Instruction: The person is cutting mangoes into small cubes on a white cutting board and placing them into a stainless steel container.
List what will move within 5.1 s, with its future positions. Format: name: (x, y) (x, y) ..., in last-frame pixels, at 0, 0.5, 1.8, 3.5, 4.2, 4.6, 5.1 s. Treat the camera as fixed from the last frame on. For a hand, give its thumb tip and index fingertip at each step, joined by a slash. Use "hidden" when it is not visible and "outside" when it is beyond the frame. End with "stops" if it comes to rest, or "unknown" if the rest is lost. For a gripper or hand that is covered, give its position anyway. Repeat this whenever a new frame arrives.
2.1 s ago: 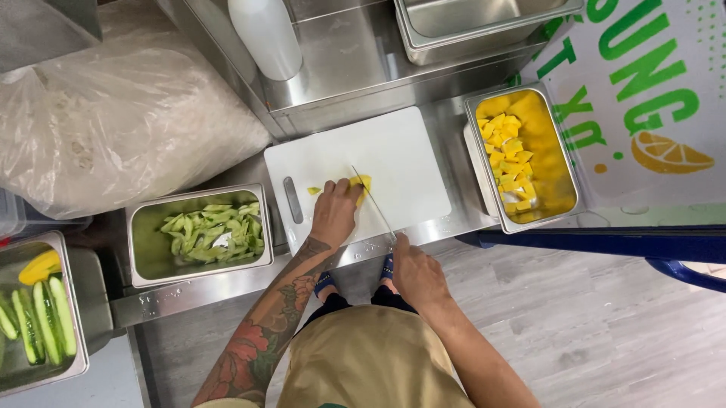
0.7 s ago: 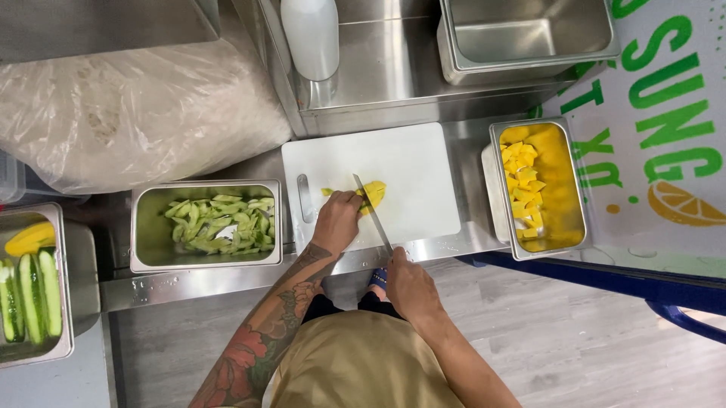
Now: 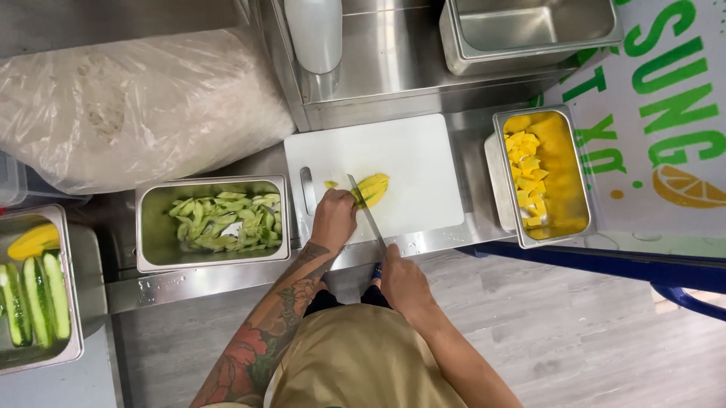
cleaver knife with wooden handle: (372, 221) (398, 234) (531, 238) hidden (581, 257) (579, 227) (469, 217)
yellow-green mango slices: (370, 189) (371, 188) (546, 182) hidden hidden hidden hidden
peeled mango with pit: (34, 241) (34, 241) hidden (36, 304) hidden hidden (338, 209)
left hand: (352, 208)/(352, 203) (359, 207)/(381, 175) (531, 201)/(544, 160) (57, 299)/(23, 298) (292, 149)/(286, 130) (326, 173)/(313, 151) (347, 220)/(319, 212)
right hand: (377, 276)/(392, 260) (393, 266)/(391, 273) (514, 268)/(512, 270) unknown

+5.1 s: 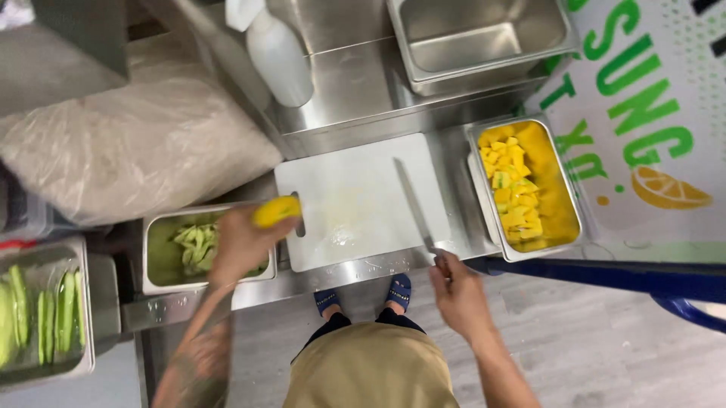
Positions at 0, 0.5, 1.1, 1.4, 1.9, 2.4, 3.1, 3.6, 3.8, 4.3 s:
cleaver knife with wooden handle: (419, 215) (370, 232) (361, 225) (360, 218) (353, 208) (343, 198) (348, 198) (368, 222) (371, 229) (367, 233)
peeled mango with pit: (277, 211) (350, 219) (350, 213) (352, 213) (351, 214) (346, 211) (336, 204) (343, 214) (348, 217) (349, 221)
left hand: (290, 221)/(270, 217) (346, 207)/(341, 207) (350, 207)/(341, 199) (354, 209)/(344, 201) (356, 213)/(343, 204) (342, 206)/(340, 202) (350, 202)/(333, 197) (342, 219)/(335, 203) (349, 211)/(342, 203) (355, 222)/(342, 203)
right hand: (438, 268)/(443, 256) (380, 271)/(385, 257) (373, 276)/(387, 261) (374, 265)/(391, 264) (373, 246)/(381, 247) (367, 232)/(373, 232) (369, 235)/(375, 233) (383, 260)/(388, 255) (385, 270)/(390, 264) (388, 285)/(393, 270)

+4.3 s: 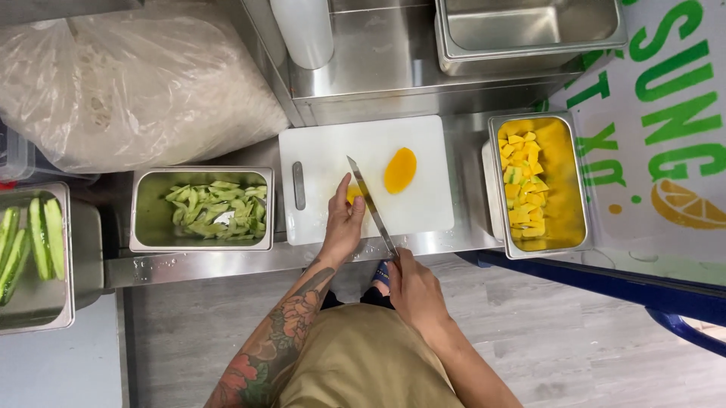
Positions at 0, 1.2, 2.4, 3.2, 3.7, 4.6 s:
cleaver knife with wooden handle: (373, 211) (363, 196) (354, 191) (357, 228) (355, 214) (352, 202)
peeled mango with pit: (354, 196) (354, 193) (341, 204) stops
left hand: (361, 197)/(348, 176) (360, 196)/(347, 184) (341, 209)/(336, 204) (347, 220)/(348, 211) (348, 224)/(350, 214) (344, 216)/(343, 213)
right hand: (390, 266)/(397, 252) (380, 241)/(387, 233) (370, 232)/(376, 226) (390, 285)/(391, 267) (389, 267)/(386, 252) (385, 252)/(383, 238)

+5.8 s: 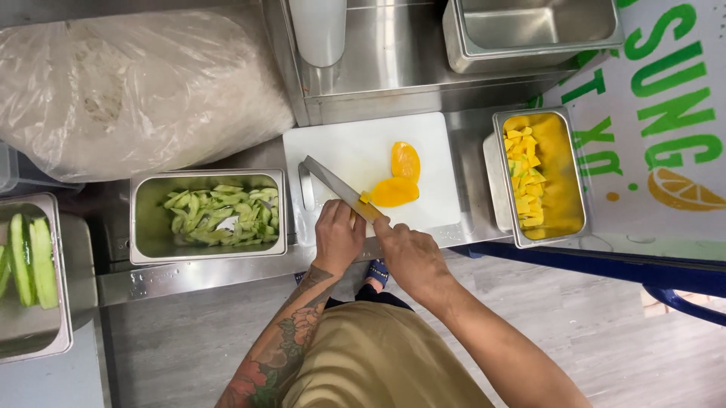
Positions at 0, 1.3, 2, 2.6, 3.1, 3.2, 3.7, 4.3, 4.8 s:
cleaver knife with wooden handle: (354, 198) (343, 198) (342, 192) (355, 196) (365, 189) (364, 197) (362, 213) (354, 198) (342, 182)
peeled mango with pit: (358, 207) (349, 213) (352, 208) (358, 210) (348, 206) (351, 204) (348, 203) (350, 205) (344, 203)
left hand: (360, 214)/(356, 206) (347, 221)/(343, 210) (351, 217)/(346, 204) (352, 224)/(349, 208) (356, 213)/(349, 191) (352, 214)/(346, 194) (348, 214)/(346, 209) (350, 215)/(347, 210) (342, 212)/(340, 204)
right hand: (393, 247)/(389, 221) (392, 236)/(389, 228) (392, 238)/(389, 222) (390, 226)/(394, 221) (391, 222)/(395, 221) (387, 233)/(391, 229) (390, 259)/(394, 256) (387, 239)/(388, 236) (368, 210)/(370, 208)

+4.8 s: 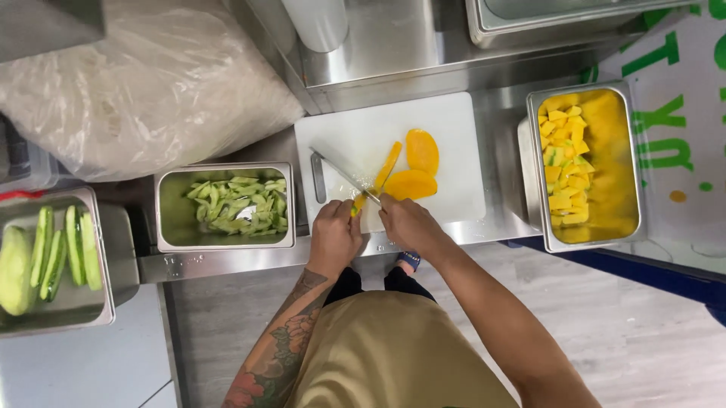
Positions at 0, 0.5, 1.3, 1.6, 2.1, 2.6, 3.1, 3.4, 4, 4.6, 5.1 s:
cleaver knife with wooden handle: (355, 182) (381, 193) (439, 248) (429, 242) (418, 222) (383, 194) (389, 193) (385, 195) (367, 201) (372, 206) (412, 208)
peeled mango with pit: (356, 205) outside hidden hidden hidden hidden hidden hidden hidden hidden hidden
narrow mango strips: (388, 165) (388, 165) (388, 165) (390, 166) (372, 192) (368, 193) (373, 194) (373, 194) (374, 193) (380, 197) (383, 198)
left hand: (354, 214)/(352, 206) (24, 245)/(34, 236) (380, 203)/(378, 186) (387, 180)/(377, 169) (364, 202)/(365, 180) (363, 204)/(357, 195) (365, 204)/(364, 194) (366, 206)/(363, 191) (363, 211)/(357, 197) (364, 207)/(364, 202) (383, 220)/(371, 184)
right hand: (381, 213)/(385, 210) (398, 229)/(402, 219) (435, 291)/(441, 287) (444, 288)/(447, 280) (436, 273)/(440, 253) (398, 241)/(406, 225) (401, 241)/(410, 228) (399, 239)/(408, 236) (386, 244)/(394, 240) (392, 252)/(397, 248) (420, 257)/(428, 252)

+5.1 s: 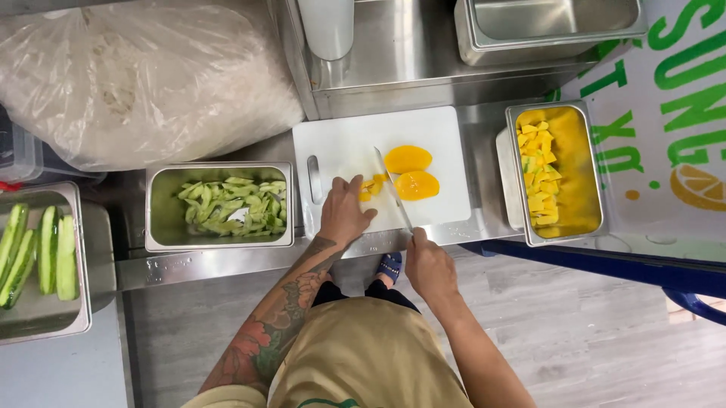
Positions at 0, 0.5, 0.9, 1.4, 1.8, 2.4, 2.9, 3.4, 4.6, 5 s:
cleaver knife with wooden handle: (397, 198) (388, 207) (390, 215) (391, 216) (370, 220) (562, 258) (577, 245) (577, 181) (373, 205) (369, 194)
oval mango cheek: (416, 186) (416, 186) (416, 186) (416, 186) (416, 186) (416, 186) (416, 186) (420, 178) (362, 185) (364, 187)
narrow mango strips: (371, 187) (357, 187) (352, 186) (353, 183) (351, 179) (560, 146) hidden hidden hidden hidden
left hand: (370, 212)/(359, 177) (358, 204)/(343, 170) (354, 199)/(348, 173) (354, 197)/(347, 171) (354, 192)/(348, 168) (551, 162)/(554, 135) (552, 193)/(556, 185) (433, 194)/(430, 171) (362, 198)/(358, 183) (364, 203)/(358, 175)
right hand: (406, 244)/(413, 240) (401, 245)/(406, 242) (400, 251)/(398, 253) (400, 252)/(402, 258) (381, 252)/(376, 247) (549, 297)/(543, 297) (570, 292)/(562, 290) (590, 221)/(591, 208) (394, 257)/(398, 237) (383, 243)/(395, 235)

